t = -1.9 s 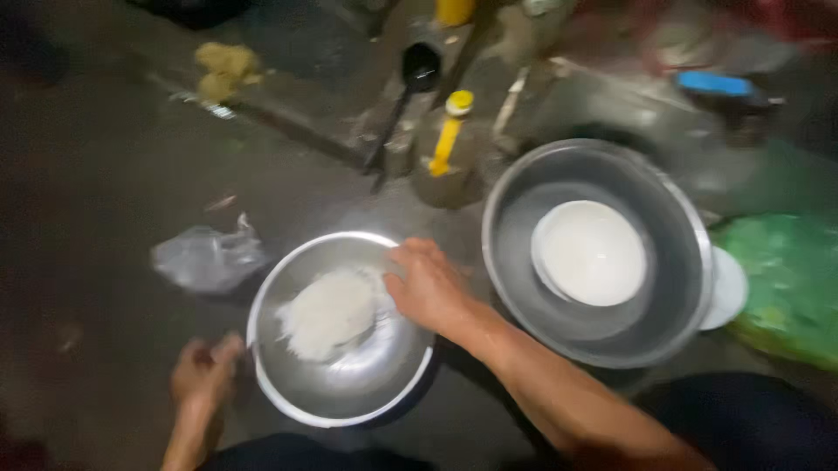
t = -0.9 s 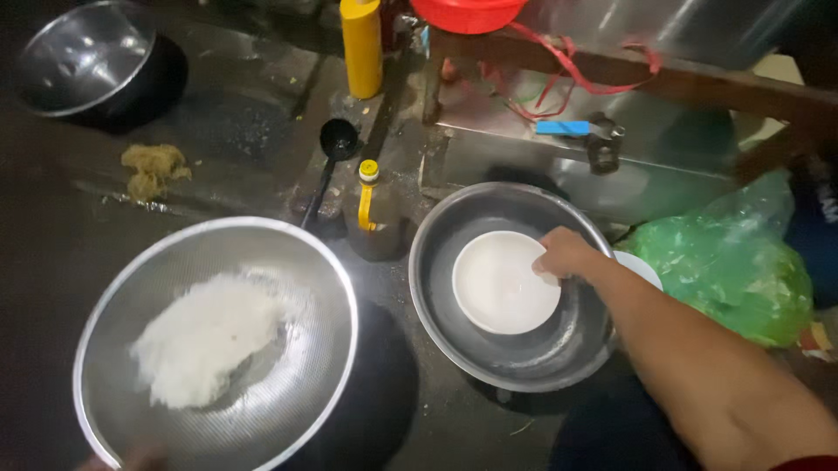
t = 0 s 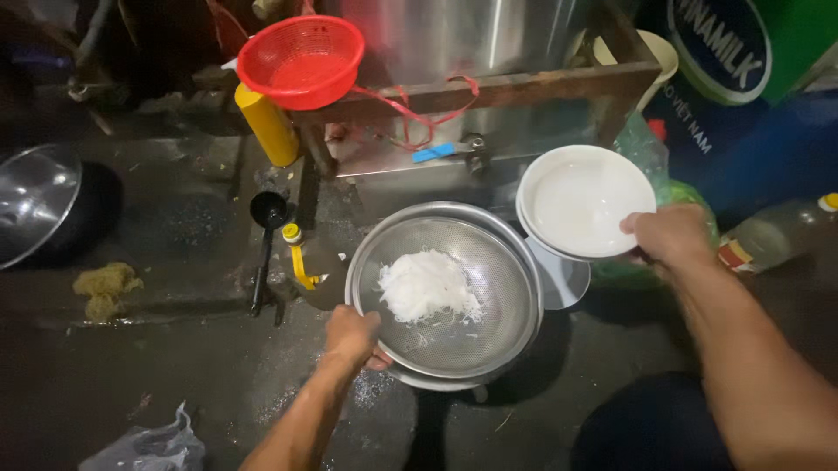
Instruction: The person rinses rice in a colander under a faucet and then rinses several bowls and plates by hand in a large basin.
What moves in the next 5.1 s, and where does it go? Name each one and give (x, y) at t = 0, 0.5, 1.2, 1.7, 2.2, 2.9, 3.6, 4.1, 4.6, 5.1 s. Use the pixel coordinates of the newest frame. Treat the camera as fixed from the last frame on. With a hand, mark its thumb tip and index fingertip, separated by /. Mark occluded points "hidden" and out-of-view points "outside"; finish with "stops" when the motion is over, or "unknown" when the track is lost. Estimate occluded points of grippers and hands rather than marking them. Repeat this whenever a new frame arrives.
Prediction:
metal mesh colander with white rice noodles: (445, 296) (453, 293) (473, 285) (481, 284) stops
white bowl: (589, 200) (564, 208) (606, 190) (605, 180) (628, 198) (511, 223) (497, 222) stops
white bowl: (584, 208) (562, 214) (603, 195) (602, 185) (624, 203) (508, 230) (495, 229) stops
left hand: (373, 325)/(372, 331) (381, 305)/(361, 311) (413, 327)/(399, 334) (442, 221)/(415, 202) (459, 155)/(438, 153) (465, 154)/(443, 160) (451, 167)/(442, 175) (455, 172)/(453, 175) stops
right hand: (621, 229)/(634, 229) (603, 221)/(607, 218) (640, 211)/(640, 208) (632, 208)/(629, 210) (666, 222)/(664, 224) (548, 234)/(545, 242) (536, 237)/(533, 242) stops

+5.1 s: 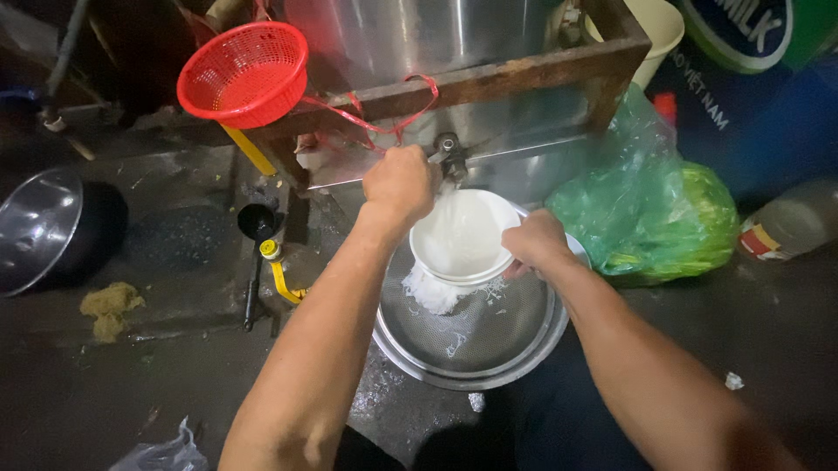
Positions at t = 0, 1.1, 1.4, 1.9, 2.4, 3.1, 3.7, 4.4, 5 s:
white bowl: (465, 234) (473, 233) (468, 236) (473, 236) (477, 239) (460, 261) (462, 268) (489, 248) (508, 245)
white bowl: (463, 242) (471, 241) (466, 244) (471, 243) (475, 247) (456, 272) (447, 292) (424, 285) (409, 273)
left hand: (421, 179)/(418, 182) (421, 175)/(418, 179) (426, 175)/(416, 181) (424, 174)/(417, 180) (405, 176)/(400, 195) (428, 273)/(435, 277) (432, 292)/(409, 288) (428, 278)/(386, 272) (418, 278)/(371, 268)
right hand: (511, 243)/(516, 246) (521, 239)/(524, 240) (521, 238)/(527, 238) (524, 237)/(529, 236) (524, 245)/(531, 243) (497, 265)/(519, 262) (512, 264)/(522, 265) (526, 238)/(538, 229) (551, 232)/(553, 218)

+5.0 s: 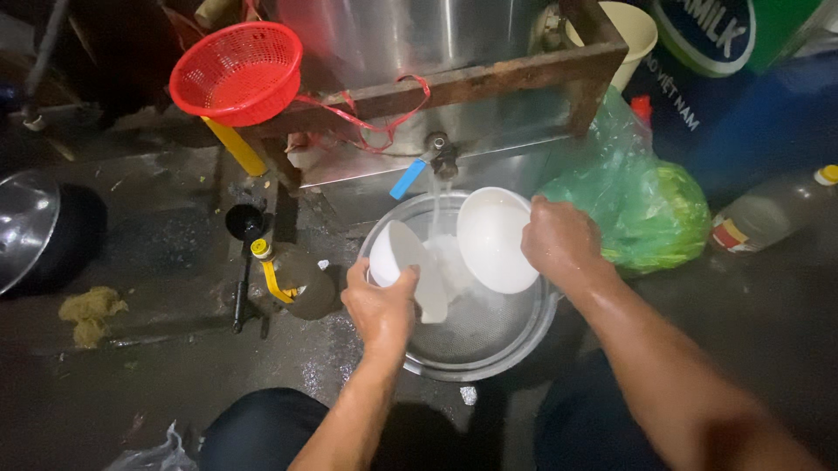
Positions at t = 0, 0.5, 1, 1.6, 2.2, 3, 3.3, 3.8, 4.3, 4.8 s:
white bowl: (499, 239) (518, 228) (523, 230) (522, 232) (512, 237) (512, 232) (516, 232) (509, 233) (497, 241) (487, 213)
white bowl: (405, 268) (432, 257) (439, 257) (440, 258) (443, 277) (430, 261) (441, 256) (445, 275) (416, 279) (405, 260)
left hand: (414, 272)/(367, 264) (408, 272)/(402, 273) (415, 290)/(404, 275) (417, 296)/(411, 285) (421, 292)/(410, 287) (410, 290)/(393, 277) (419, 290)/(409, 277) (420, 286)/(415, 282) (415, 282)/(378, 272) (428, 297)/(379, 256)
right hand: (540, 226)/(541, 214) (566, 223)/(568, 219) (568, 223)/(571, 216) (565, 223)/(566, 224) (557, 229)/(556, 221) (555, 224)/(556, 215) (552, 225)/(553, 217) (550, 224)/(545, 214) (532, 217)/(528, 207) (536, 200)/(518, 174)

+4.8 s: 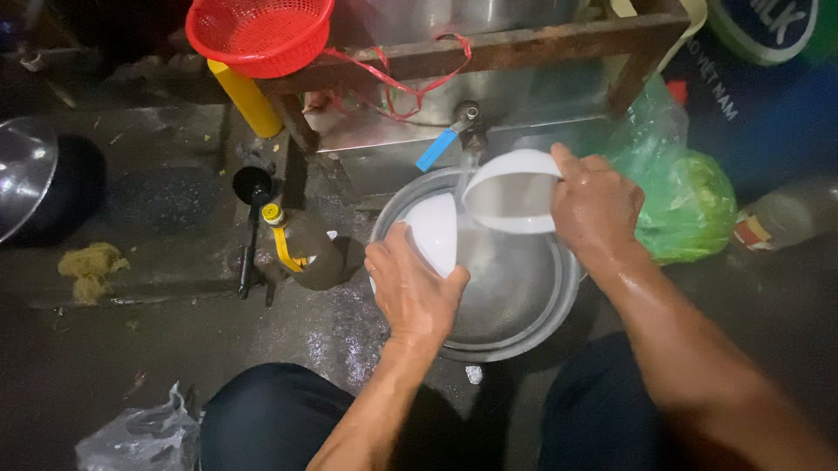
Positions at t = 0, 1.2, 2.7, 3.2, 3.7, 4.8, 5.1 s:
white bowl: (516, 192) (547, 176) (569, 226) (573, 227) (566, 233) (492, 231) (486, 225)
white bowl: (429, 235) (426, 232) (555, 232) (564, 229) (560, 234) (488, 208) (483, 201)
left hand: (451, 275)/(402, 229) (447, 271)/(395, 222) (509, 257)/(516, 221) (519, 250)/(525, 211) (529, 268)/(510, 206) (480, 266)/(477, 271) (464, 262)/(450, 259)
right hand: (571, 181)/(554, 152) (614, 168)/(610, 157) (617, 198)/(604, 218) (620, 219)/(601, 217) (610, 229)/(594, 222) (527, 213)/(518, 195) (529, 218)/(514, 182)

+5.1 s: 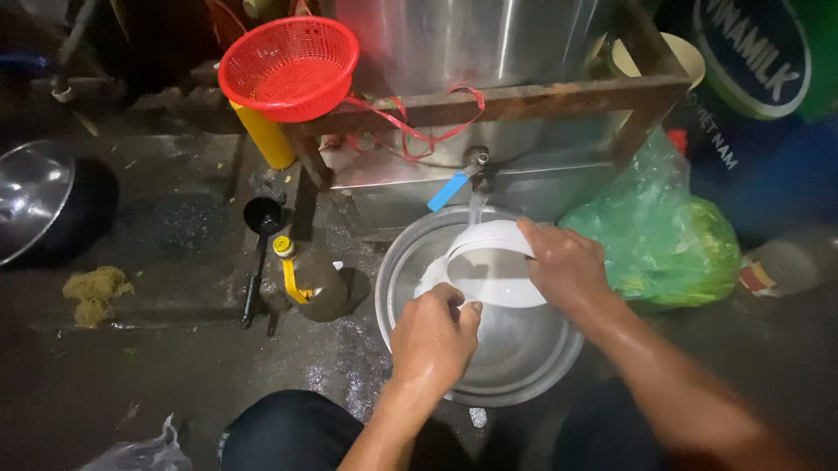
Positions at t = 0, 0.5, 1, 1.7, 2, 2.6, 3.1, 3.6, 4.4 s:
white bowl: (495, 267) (489, 270) (497, 292) (454, 268) (457, 276) (466, 274) stops
white bowl: (492, 243) (485, 247) (492, 280) (446, 260) (449, 267) (459, 268) (463, 268) (462, 268) (463, 260)
left hand: (475, 307)/(460, 303) (455, 295)/(424, 273) (450, 282)/(445, 284) (406, 273)/(405, 275) (409, 281)/(407, 284) (421, 277)/(418, 284) (423, 276)/(421, 284) (422, 277)/(419, 284) (419, 276)/(421, 272)
right hand: (538, 262)/(523, 226) (526, 244)/(519, 235) (508, 254)/(509, 244) (534, 247)/(540, 227) (537, 247)/(545, 229) (548, 244)/(556, 228) (553, 244)/(560, 228) (553, 245)/(560, 229) (543, 262)/(549, 242)

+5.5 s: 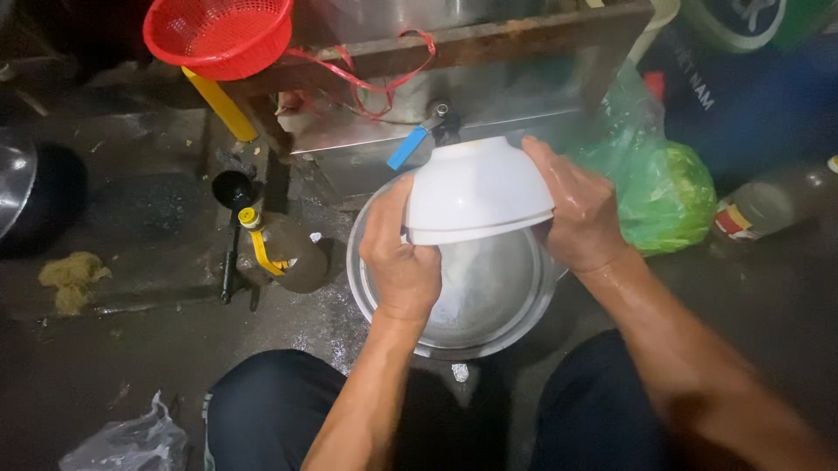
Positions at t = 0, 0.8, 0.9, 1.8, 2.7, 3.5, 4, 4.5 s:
white bowl: (481, 228) (551, 168) (561, 168) (492, 232) (529, 234) (660, 336) (598, 364) (586, 368)
white bowl: (478, 184) (552, 122) (561, 119) (480, 189) (530, 209) (657, 338) (595, 365) (583, 370)
left hand: (422, 195)/(415, 177) (371, 201)/(374, 168) (380, 202)/(378, 175) (403, 225)/(396, 190) (478, 226)/(466, 201) (604, 319)/(602, 306) (552, 365)/(549, 349) (545, 383)/(548, 377)
right hand: (525, 182)/(526, 144) (606, 148)/(618, 115) (609, 146)/(623, 119) (538, 203)/(541, 145) (596, 218)/(610, 152) (689, 351)/(697, 355) (670, 342)/(669, 356) (566, 264)/(570, 279)

